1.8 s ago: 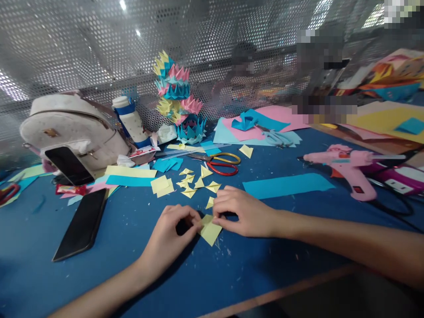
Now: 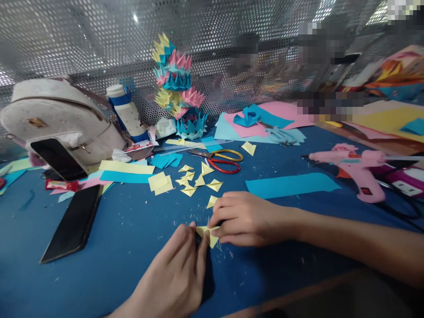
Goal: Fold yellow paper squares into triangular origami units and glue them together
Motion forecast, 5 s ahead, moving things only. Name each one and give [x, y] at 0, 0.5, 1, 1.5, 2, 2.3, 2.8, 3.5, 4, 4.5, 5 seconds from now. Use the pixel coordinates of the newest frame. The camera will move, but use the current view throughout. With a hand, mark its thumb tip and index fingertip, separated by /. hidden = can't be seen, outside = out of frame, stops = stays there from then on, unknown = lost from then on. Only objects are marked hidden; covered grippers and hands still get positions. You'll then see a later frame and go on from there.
yellow origami paper square: [210, 235] [212, 234] [209, 228] [207, 230] [210, 232] [208, 230] [209, 218] [209, 217] [210, 217] [209, 225] [211, 231]
left hand: [195, 262]/[210, 237] [203, 246]/[208, 230] [206, 225]/[201, 223] [197, 220]/[197, 227] [197, 237]/[210, 234] [200, 241]/[199, 232] [201, 228]/[203, 215] [204, 236]/[210, 229] [200, 231]/[211, 228] [198, 223]/[208, 223] [197, 223]/[202, 226]
right hand: [219, 239]/[216, 237] [230, 228]/[249, 230] [211, 216]/[216, 221] [216, 220]/[220, 223] [220, 230]/[211, 230] [223, 226]/[225, 225] [215, 212]/[222, 218] [213, 225]/[221, 221] [217, 210]/[211, 204] [213, 229]/[228, 231] [216, 219]/[224, 225]

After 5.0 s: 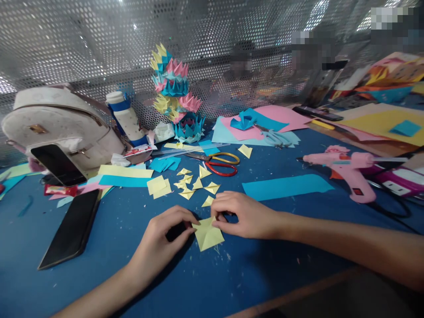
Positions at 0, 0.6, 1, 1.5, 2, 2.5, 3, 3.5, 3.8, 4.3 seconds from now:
yellow origami paper square: [208, 233] [214, 233] [214, 234] [214, 234] [214, 235] [215, 234] stops
left hand: [195, 225]/[200, 228] [205, 246]/[216, 235] [202, 246]/[212, 234] [201, 244]/[213, 233] [200, 244]/[218, 229] [197, 246]/[218, 234] [198, 249]/[219, 236] [200, 249]/[219, 231] stops
right hand: [213, 221]/[221, 227] [213, 217]/[223, 221] [216, 227]/[215, 227] [217, 227]/[216, 229] [212, 227]/[209, 223] [225, 241]/[225, 227] [219, 222]/[221, 224] [215, 219]/[215, 221] [219, 224]/[216, 227] [222, 227]/[219, 230]

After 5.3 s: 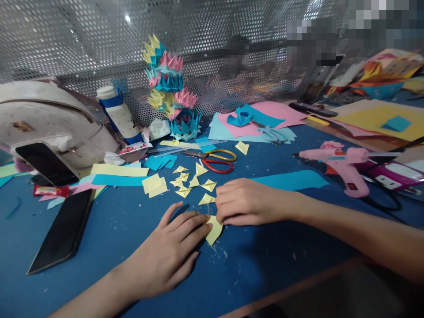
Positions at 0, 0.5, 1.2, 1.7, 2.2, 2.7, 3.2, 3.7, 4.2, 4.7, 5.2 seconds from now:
left hand: [195, 249]/[217, 226] [194, 249]/[215, 226] [198, 250]/[217, 227] [199, 252]/[217, 228] [199, 251]/[217, 228] [200, 252]/[217, 227] [207, 262]/[220, 225] [206, 261]/[219, 224] [205, 262]/[219, 225] [207, 266]/[218, 229] [208, 269]/[220, 229]
right hand: [223, 224]/[222, 225] [217, 221]/[218, 222] [213, 213]/[216, 214] [214, 219]/[215, 220] [215, 220]/[216, 222] [215, 223]/[217, 224] [219, 222]/[216, 226] [216, 222]/[206, 218] [227, 226]/[232, 222] [224, 216]/[223, 221] [218, 219]/[214, 217]

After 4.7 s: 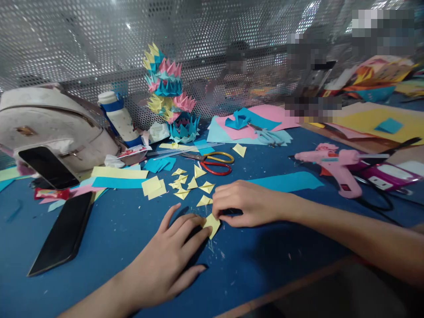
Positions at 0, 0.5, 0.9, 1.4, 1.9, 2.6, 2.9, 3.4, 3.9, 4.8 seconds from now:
left hand: [205, 266]/[216, 230] [206, 269]/[217, 229] [205, 268]/[218, 229] [203, 264]/[217, 228] [202, 263]/[217, 227] [201, 260]/[219, 226] [202, 261]/[219, 226] [203, 259]/[220, 226] [202, 259]/[218, 228] [198, 254]/[214, 236]
right hand: [221, 217]/[221, 222] [216, 219]/[212, 218] [215, 219]/[215, 222] [213, 219]/[221, 223] [213, 219]/[219, 223] [217, 219]/[219, 226] [217, 219]/[216, 224] [216, 219]/[216, 218] [231, 227]/[243, 229] [214, 219]/[220, 214]

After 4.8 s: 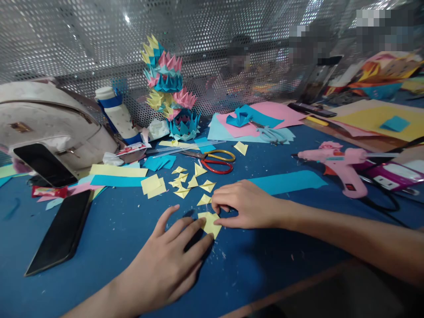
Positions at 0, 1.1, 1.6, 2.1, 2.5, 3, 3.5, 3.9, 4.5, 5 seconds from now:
yellow origami paper square: [211, 224] [214, 224] [217, 235] stops
left hand: [198, 255]/[215, 236] [220, 294]/[229, 234] [219, 284]/[220, 239] [216, 279]/[216, 239] [217, 282]/[216, 239] [216, 280]/[216, 239] [216, 282]/[216, 238] [215, 292]/[217, 237] [212, 285]/[216, 238] [212, 280]/[215, 239]
right hand: [215, 219]/[221, 213] [218, 210]/[217, 215] [213, 216]/[214, 220] [214, 218]/[216, 221] [213, 215]/[213, 218] [216, 215]/[219, 220] [215, 218]/[220, 221] [214, 224]/[222, 223] [212, 219]/[217, 215] [213, 218]/[215, 221]

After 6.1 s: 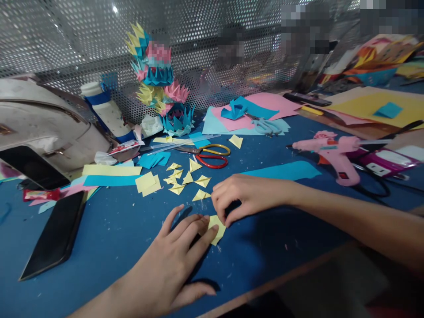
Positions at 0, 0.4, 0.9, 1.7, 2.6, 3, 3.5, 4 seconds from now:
left hand: [218, 295]/[221, 230] [222, 307]/[226, 235] [221, 301]/[225, 233] [221, 298]/[224, 234] [220, 293]/[225, 231] [218, 292]/[224, 233] [218, 290]/[225, 235] [206, 272]/[224, 257]
right hand: [225, 227]/[226, 227] [217, 223]/[221, 222] [216, 225]/[219, 220] [238, 231]/[221, 226] [215, 224]/[215, 221] [223, 230]/[219, 224] [223, 219]/[222, 221] [203, 227]/[197, 225]

